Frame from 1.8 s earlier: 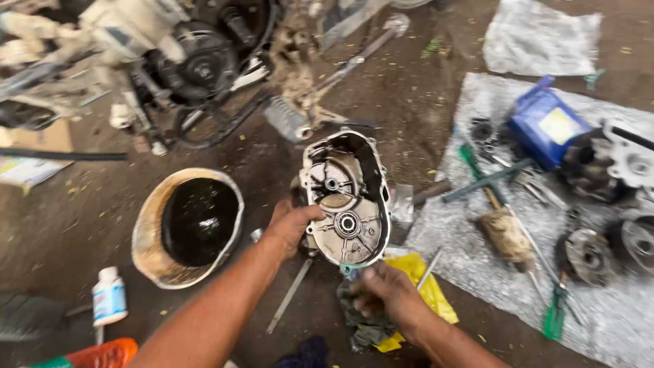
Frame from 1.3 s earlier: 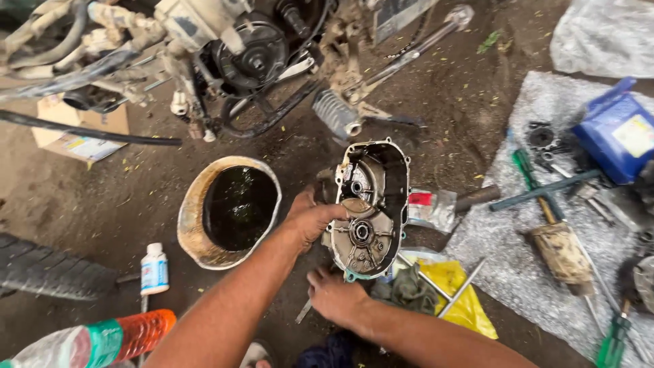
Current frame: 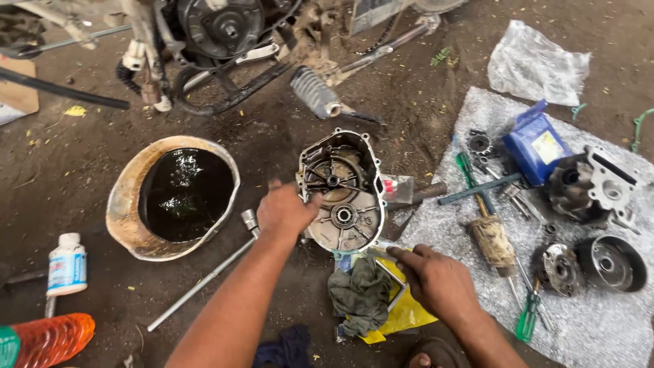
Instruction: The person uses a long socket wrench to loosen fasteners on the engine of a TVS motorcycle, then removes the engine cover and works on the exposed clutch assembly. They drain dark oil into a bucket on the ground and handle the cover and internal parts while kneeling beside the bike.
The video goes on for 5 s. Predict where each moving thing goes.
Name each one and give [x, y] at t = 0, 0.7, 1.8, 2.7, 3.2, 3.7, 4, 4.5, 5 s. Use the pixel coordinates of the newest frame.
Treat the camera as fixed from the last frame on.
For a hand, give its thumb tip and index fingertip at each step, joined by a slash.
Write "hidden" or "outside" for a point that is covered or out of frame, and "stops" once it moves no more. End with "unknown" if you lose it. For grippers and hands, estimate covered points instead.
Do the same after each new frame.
metal engine clutch cover: [341, 193] [338, 189] [336, 184] [337, 185] [336, 185] [334, 176] stops
thin flat metal scraper blade: [393, 252] [377, 246] [383, 242] [370, 259] [350, 256] [344, 260] [340, 261] [334, 264] [336, 254]
left hand: [321, 201]/[297, 196] [319, 196]/[297, 163] stops
right hand: [401, 266]/[393, 250] [384, 255]/[380, 243] [380, 250]/[380, 243] [357, 268]/[358, 257] [349, 264]/[348, 258] [360, 279]/[359, 276] [354, 263]/[354, 258] [343, 261]/[339, 251] [342, 257]/[336, 242]

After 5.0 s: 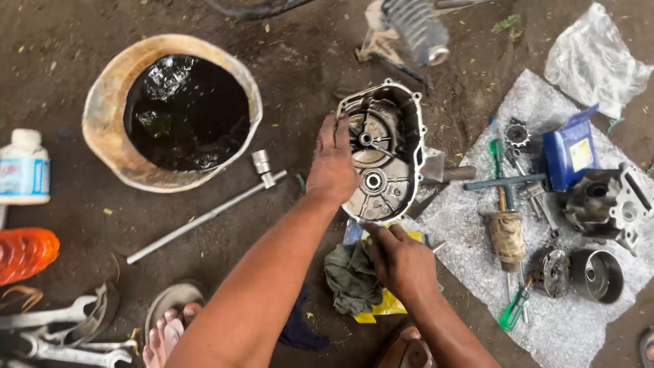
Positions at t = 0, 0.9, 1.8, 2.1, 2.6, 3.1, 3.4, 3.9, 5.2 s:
thin flat metal scraper blade: [374, 243] hidden hidden [387, 223] [432, 224] [430, 210] [436, 201] [427, 194] [443, 199]
left hand: [355, 174]/[339, 117] [360, 175]/[339, 117] [354, 164]/[339, 106] [359, 171]/[346, 114] [370, 165]/[348, 120] [398, 187]/[373, 130] [398, 221]/[406, 170] [393, 218]/[403, 173] [397, 224]/[407, 173]
right hand: [372, 244]/[368, 226] [366, 240]/[361, 220] [368, 241]/[370, 229] [383, 222]/[381, 207] [433, 219]/[429, 208] [423, 209]/[424, 199] [428, 198]/[430, 188] [423, 193]/[427, 188] [438, 193]/[440, 189]

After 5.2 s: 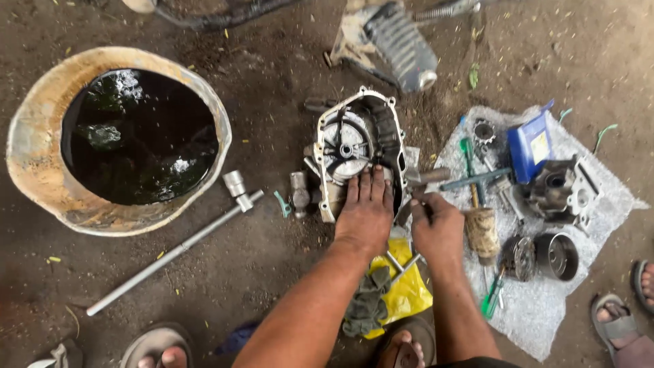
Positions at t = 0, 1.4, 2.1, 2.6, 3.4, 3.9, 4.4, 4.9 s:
thin flat metal scraper blade: [422, 206] [418, 199] [404, 175] [415, 144] [414, 137] [417, 130] [422, 121] [404, 102]
left hand: [378, 236]/[385, 182] [375, 233]/[381, 181] [374, 231]/[378, 179] [372, 231]/[377, 187] [379, 224]/[380, 189] [378, 222]/[381, 187] [377, 225]/[382, 181] [384, 219]/[386, 173]
right hand: [417, 201]/[418, 196] [411, 190]/[414, 188] [400, 173]/[403, 168] [411, 144]/[415, 141] [409, 139]/[414, 138] [418, 139]/[416, 133] [418, 130]/[419, 127] [399, 102]/[401, 98]

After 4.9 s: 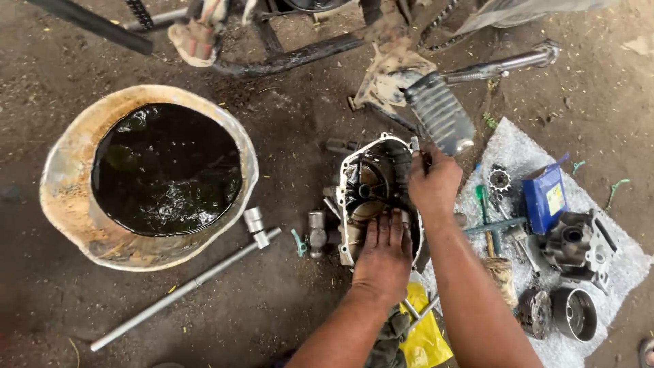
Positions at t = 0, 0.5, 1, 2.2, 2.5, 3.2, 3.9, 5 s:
thin flat metal scraper blade: [420, 154] [399, 150] [386, 161] [386, 157] [395, 158] hidden hidden hidden
right hand: [416, 154]/[418, 150] [390, 149]/[392, 146] [391, 150]/[395, 148] [386, 150]/[392, 150] [387, 148]/[395, 149] [383, 166]/[382, 161] [364, 180]/[358, 173] [362, 202]/[355, 191]

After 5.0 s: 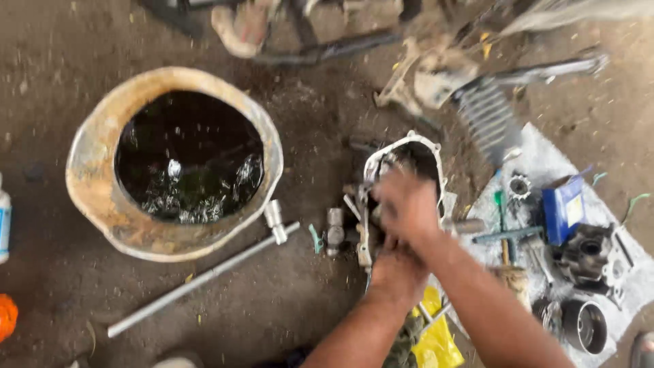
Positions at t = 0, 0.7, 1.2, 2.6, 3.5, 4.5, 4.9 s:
metal engine clutch cover: [402, 206] [402, 215] [395, 210] [399, 232] [415, 271] [400, 248] [396, 245]
thin flat metal scraper blade: hidden hidden [414, 160] [490, 328] [502, 307] [482, 217] [491, 244]
left hand: [423, 269]/[426, 236] [422, 271]/[425, 233] [416, 271]/[419, 233] [411, 314]/[421, 238] [331, 328]/[412, 291] [350, 322]/[407, 263] [354, 327]/[408, 265]
right hand: [387, 207]/[383, 195] [390, 184]/[388, 177] [417, 154]/[420, 151] [500, 298]/[498, 286] [494, 300]/[494, 283] [494, 229]/[489, 222] [497, 251]/[492, 245]

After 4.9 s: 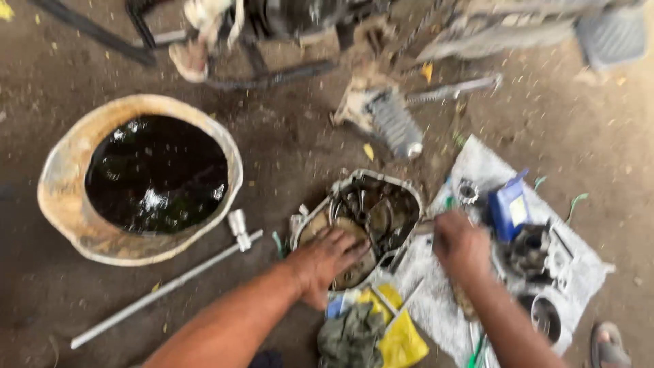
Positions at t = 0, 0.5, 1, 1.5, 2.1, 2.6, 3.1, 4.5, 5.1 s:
thin flat metal scraper blade: [435, 221] [443, 218] [451, 192] [446, 200] [434, 198] [434, 213] [424, 228] [424, 228] [398, 269]
left hand: [323, 306]/[368, 247] [325, 310]/[370, 246] [328, 306]/[369, 237] [332, 302]/[371, 237] [336, 303]/[373, 237] [334, 300]/[372, 231] stops
right hand: [441, 227]/[436, 221] [448, 224]/[449, 226] [450, 217]/[449, 211] [444, 216]/[446, 207] [448, 213]/[446, 204] [437, 221]/[434, 214] [432, 231]/[430, 225] [423, 241]/[415, 240] [418, 262]/[415, 263]

